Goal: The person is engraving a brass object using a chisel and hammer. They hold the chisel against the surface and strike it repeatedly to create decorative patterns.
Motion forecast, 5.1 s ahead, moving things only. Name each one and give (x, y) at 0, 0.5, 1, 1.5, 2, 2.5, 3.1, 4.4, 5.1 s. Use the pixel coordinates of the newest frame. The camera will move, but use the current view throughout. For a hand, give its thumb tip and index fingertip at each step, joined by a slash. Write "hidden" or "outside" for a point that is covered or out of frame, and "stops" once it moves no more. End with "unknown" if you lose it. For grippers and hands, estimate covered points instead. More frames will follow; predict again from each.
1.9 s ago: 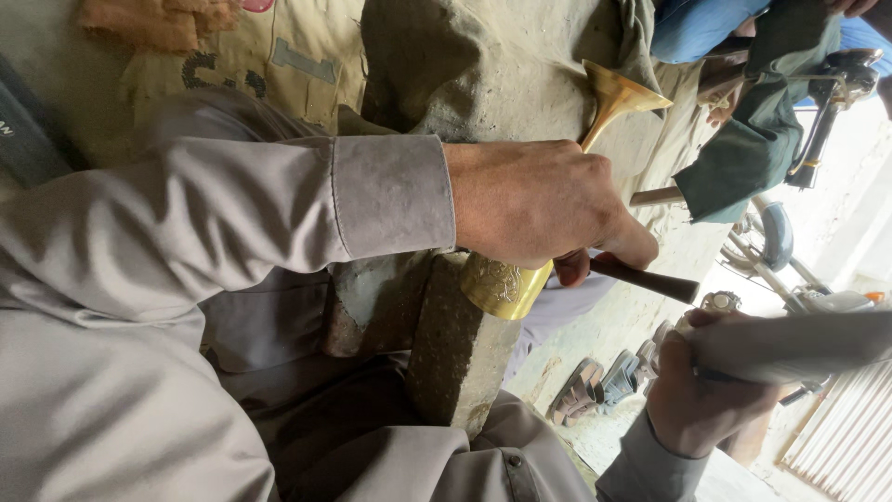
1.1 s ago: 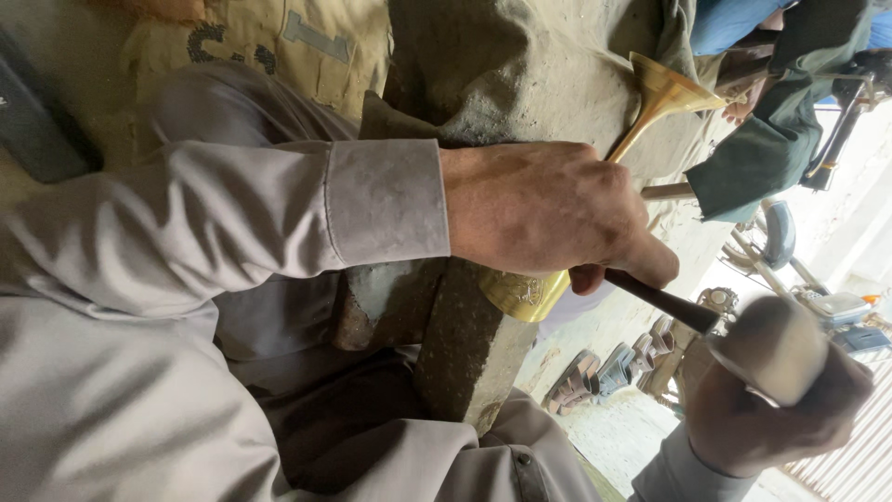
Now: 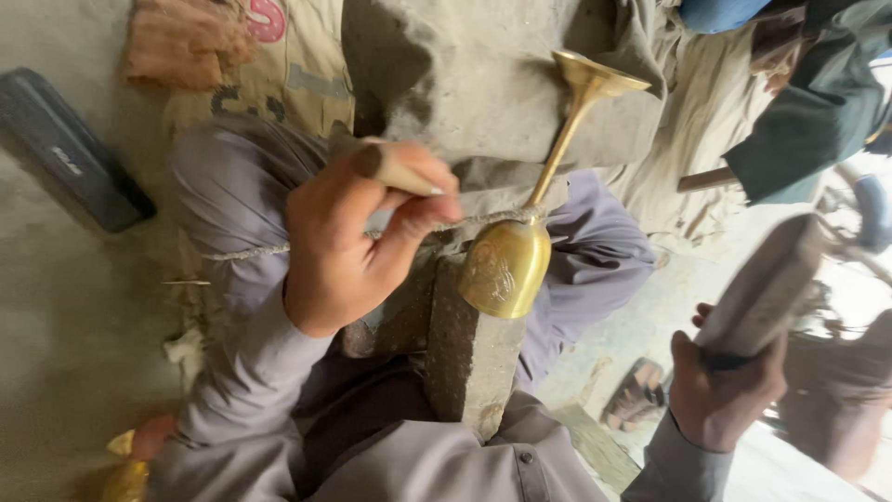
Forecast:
slim metal engraving chisel: (404, 177) (335, 236) (576, 375) (582, 256) (578, 248) (576, 259) (572, 273) (591, 213) (608, 217)
flat wooden mallet stick: (753, 300) (588, 260) (571, 304) (544, 369) stops
left hand: (444, 201)/(423, 189) (393, 255)/(367, 215) (543, 397)/(536, 370) (365, 272)/(369, 237) (354, 266)/(365, 233) stops
right hand: (681, 335)/(739, 302) (562, 302)/(586, 281) (571, 385)/(530, 356) (546, 255)/(545, 237) (537, 244)/(545, 238) (534, 257)/(539, 254) (537, 274)/(537, 273) (549, 229)/(547, 224) (563, 236)/(564, 236)

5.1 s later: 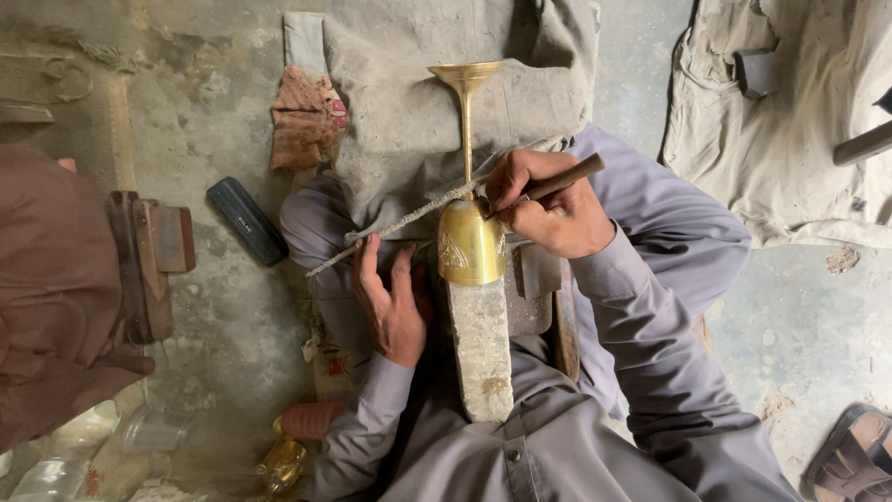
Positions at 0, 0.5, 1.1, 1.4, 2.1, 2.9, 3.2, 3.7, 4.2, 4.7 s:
slim metal engraving chisel: (548, 185) (558, 199) (562, 216) (575, 211) (605, 233) (604, 252) (607, 250) (594, 259) (620, 272) (633, 230)
right hand: (510, 210)/(513, 210) (522, 220)/(529, 219) (523, 235)/(531, 233) (540, 225)/(536, 227) (568, 235)/(562, 236) (580, 254)/(577, 242) (576, 246)/(580, 237) (565, 259)/(569, 246) (589, 260)/(593, 258) (605, 212)/(612, 209)

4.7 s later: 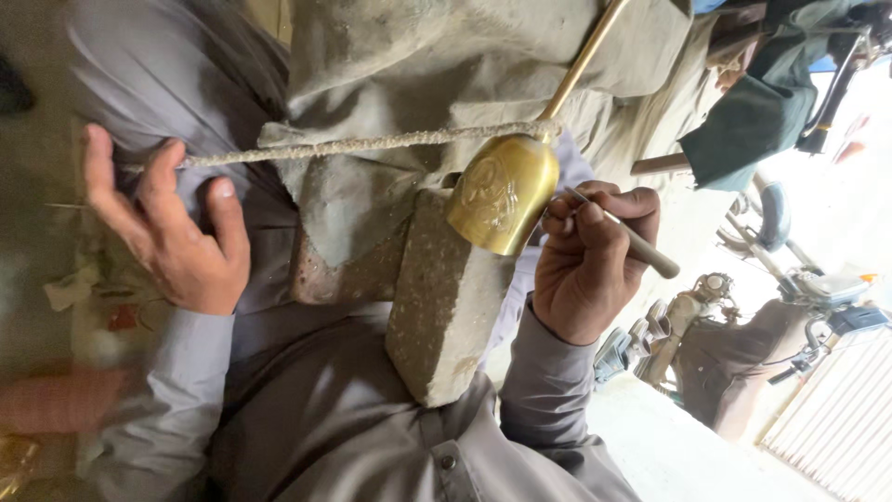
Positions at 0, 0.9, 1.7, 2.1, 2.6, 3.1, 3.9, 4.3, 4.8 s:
slim metal engraving chisel: (624, 236) (620, 247) (597, 267) (638, 226) (648, 196) (700, 257) (551, 107) (584, 82) (592, 83)
flat wooden mallet stick: (520, 322) (520, 322) (520, 322) (520, 322) (520, 322) (520, 322) (452, 304) (636, 231) (804, 26)
left hand: (217, 182)/(174, 149) (231, 197)/(182, 172) (230, 191)/(181, 163) (231, 190)/(187, 164) (212, 173)/(159, 138) (323, 250)/(294, 214) (595, 138)/(552, 81) (620, 120)/(576, 66) (627, 112)/(580, 75)
right hand: (597, 208)/(605, 208) (586, 211)/(597, 213) (550, 233)/(559, 242) (597, 216)/(607, 209) (590, 191)/(603, 183) (629, 250)/(630, 240) (452, 254)/(452, 228) (619, 270)/(643, 227) (800, 108)/outside

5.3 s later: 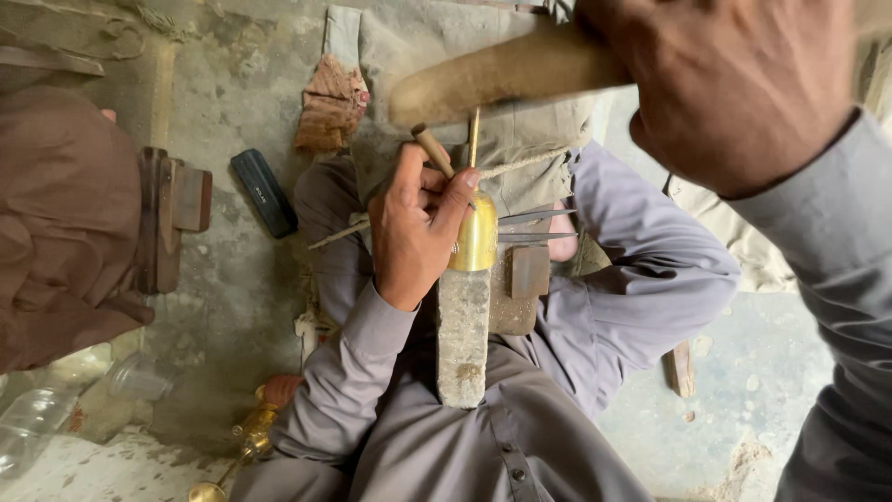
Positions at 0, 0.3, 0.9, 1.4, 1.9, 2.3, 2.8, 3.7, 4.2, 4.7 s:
slim metal engraving chisel: (442, 163) (447, 161) (455, 166) (466, 166) (481, 173) (507, 189) (523, 186) (436, 134) (524, 171) (537, 184)
flat wooden mallet stick: (585, 59) (588, 54) (628, 50) (661, 68) (683, 89) (677, 129) (701, 157) (749, 198) (646, 231) (705, 180)
left hand: (474, 170)/(445, 174) (478, 173)/(448, 179) (484, 178)/(452, 184) (494, 182)/(465, 183) (504, 190)/(471, 190) (520, 206)/(504, 179) (532, 209)/(518, 175) (465, 161)/(444, 144) (525, 193)/(530, 160) (530, 206)/(530, 172)
right hand: (660, 30)/(622, 2) (688, 56)/(642, 21) (677, 98)/(659, 72) (703, 108)/(675, 61) (713, 124)/(671, 76) (701, 153)/(705, 98) (707, 193)/(713, 143) (682, 261)/(726, 245) (652, 289)/(687, 245) (661, 250)/(681, 208)

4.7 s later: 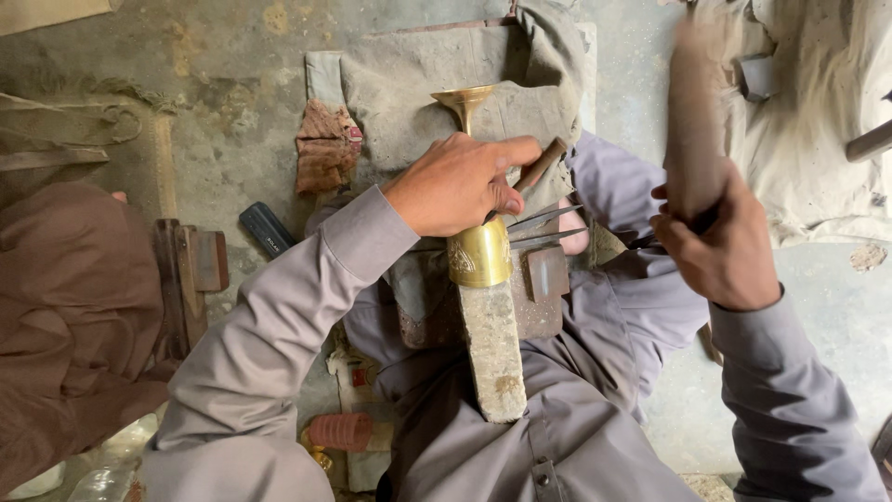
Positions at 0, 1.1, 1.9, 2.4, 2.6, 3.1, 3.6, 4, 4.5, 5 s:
slim metal engraving chisel: (530, 177) (515, 174) (507, 188) (498, 195) (489, 198) (476, 203) (466, 208) (440, 184) (446, 185) (449, 182)
flat wooden mallet stick: (700, 139) (658, 149) (643, 142) (646, 136) (632, 145) (628, 134) (627, 142) (651, 103) (565, 61) (592, 49)
left hand: (527, 199)/(521, 167) (524, 202)/(505, 171) (511, 213)/(497, 180) (508, 216)/(491, 186) (501, 219)/(484, 187) (493, 217)/(473, 188) (479, 213)/(458, 204) (469, 194)/(445, 186) (479, 193)/(452, 201) (481, 194)/(450, 202)
right hand: (668, 218)/(681, 172) (682, 178)/(680, 130) (665, 159)/(661, 114) (671, 156)/(658, 108) (658, 158)/(654, 113) (663, 140)/(649, 98) (681, 137)/(658, 108) (711, 132)/(690, 83) (644, 88)/(619, 36) (640, 62)/(623, 46)

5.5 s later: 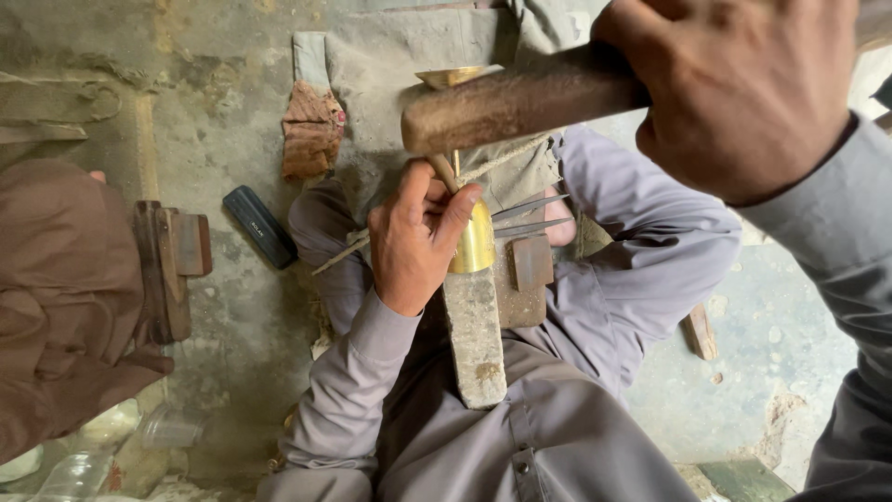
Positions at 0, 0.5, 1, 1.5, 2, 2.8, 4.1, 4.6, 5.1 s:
slim metal engraving chisel: (447, 176) (456, 182) (475, 191) (485, 191) (453, 162) (512, 156) (505, 177) (490, 188) (471, 191)
flat wooden mallet stick: (599, 81) (620, 84) (631, 98) (666, 100) (669, 159) (728, 125) (700, 111) (690, 95) (618, 84)
left hand: (475, 188)/(446, 189) (484, 194)/(456, 190) (497, 204)/(467, 196) (505, 206)/(475, 193) (481, 169)/(456, 165) (518, 186)/(508, 138) (511, 205)/(500, 160) (497, 211)/(481, 176) (490, 214)/(466, 179)
right hand: (656, 51)/(620, 24) (668, 77)/(627, 38) (681, 105)/(660, 62) (680, 130)/(687, 87) (704, 176)/(697, 122) (662, 192)/(682, 146) (657, 171)/(676, 132) (656, 164)/(669, 109) (638, 150)/(627, 99)

